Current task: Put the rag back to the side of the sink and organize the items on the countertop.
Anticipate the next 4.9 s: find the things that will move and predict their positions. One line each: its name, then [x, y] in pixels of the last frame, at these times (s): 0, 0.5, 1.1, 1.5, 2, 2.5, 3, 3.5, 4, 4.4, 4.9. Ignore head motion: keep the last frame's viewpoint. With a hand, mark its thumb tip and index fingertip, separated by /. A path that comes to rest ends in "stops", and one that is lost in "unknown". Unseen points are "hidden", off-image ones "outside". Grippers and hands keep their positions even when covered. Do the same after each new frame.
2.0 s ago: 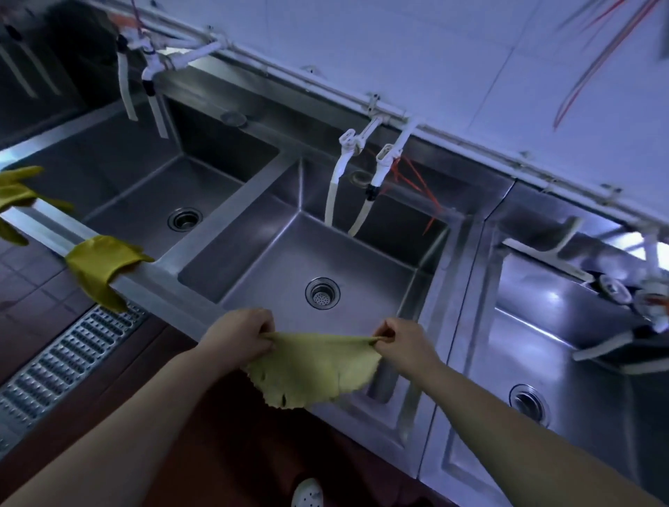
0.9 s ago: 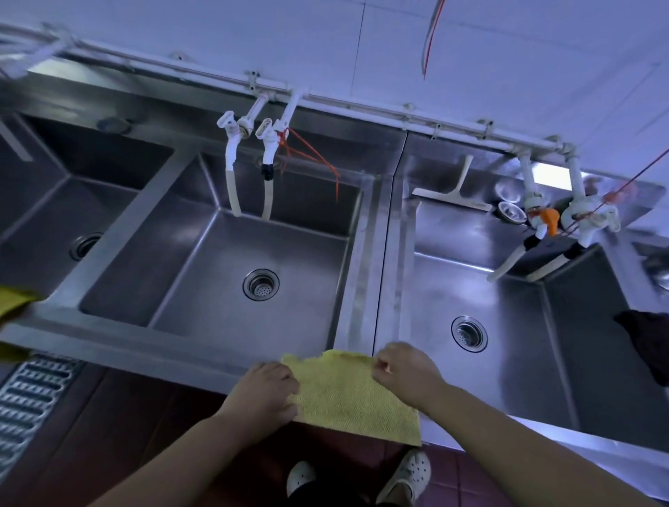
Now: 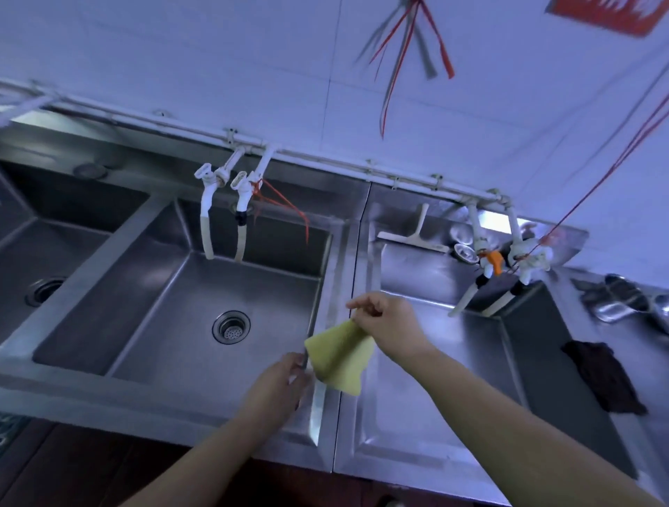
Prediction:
yellow-green rag: [341, 355] [424, 318] [579, 310] [637, 315] [612, 289] [614, 301] [622, 305] hidden hidden hidden hidden
left hand: [307, 370]/[306, 358] [386, 294]/[384, 290] [530, 285]/[527, 286] [588, 310]/[584, 297] [571, 304]/[576, 302] [571, 321]/[577, 317] [520, 334]/[517, 327] [298, 454]/[293, 438] outside outside outside
right hand: [357, 314]/[346, 308] [450, 307]/[447, 288] [563, 313]/[577, 315] [620, 316]/[625, 314] [617, 312]/[604, 305] [620, 327]/[609, 322] [558, 333]/[549, 336] [392, 404]/[409, 410] outside outside outside

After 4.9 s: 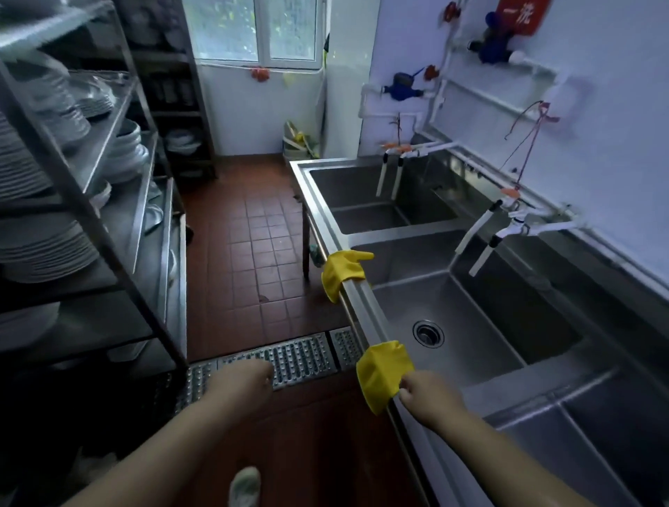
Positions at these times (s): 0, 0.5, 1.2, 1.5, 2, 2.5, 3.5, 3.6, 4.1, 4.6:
yellow rubber glove: [383, 371] [378, 376] [385, 402] [386, 386] [369, 318] [350, 283] [355, 281] [363, 281] [440, 361] outside
yellow rubber glove: [342, 271] [342, 271] [342, 271] [342, 271] [342, 271] [344, 267] [345, 269] [352, 269] [431, 341] outside
left hand: [268, 375]/[269, 375] [296, 284]/[299, 286] [380, 312]/[379, 317] [393, 322]/[384, 316] [368, 271]/[362, 275] [335, 245]/[329, 244] [360, 235]/[362, 233] [376, 235]/[380, 237] [455, 300]/[453, 306] outside
right hand: [405, 387]/[412, 398] [393, 334]/[392, 339] [409, 343]/[396, 335] [414, 325]/[412, 326] [397, 274]/[399, 277] [360, 240]/[362, 243] [377, 247]/[382, 247] [386, 254]/[392, 253] [426, 335]/[463, 352] outside

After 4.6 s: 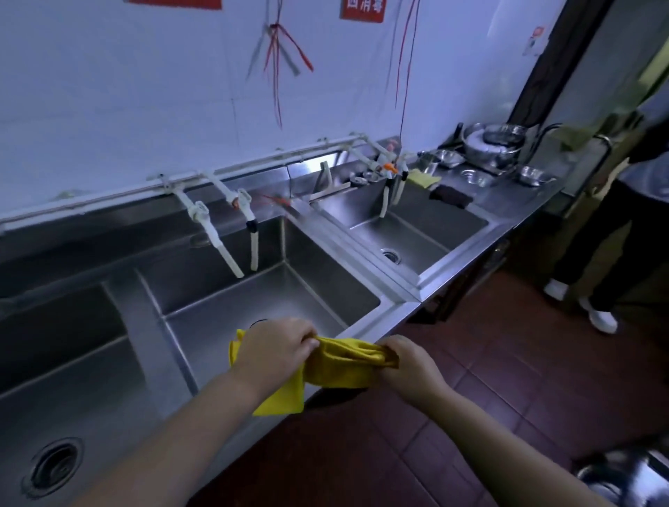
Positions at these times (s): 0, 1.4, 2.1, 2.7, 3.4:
yellow rubber glove: [332, 362] [477, 194] [430, 128] [413, 138] [404, 137]
yellow rubber glove: [322, 369] [460, 206] [423, 140] [408, 150] [397, 148]
left hand: [317, 335]/[315, 336] [458, 187]/[457, 189] [408, 107]/[406, 114] [396, 123]/[403, 121] [392, 124]/[395, 128]
right hand: [379, 373]/[374, 360] [502, 192]/[497, 187] [444, 126]/[442, 125] [427, 136]/[430, 135] [423, 143]/[418, 135]

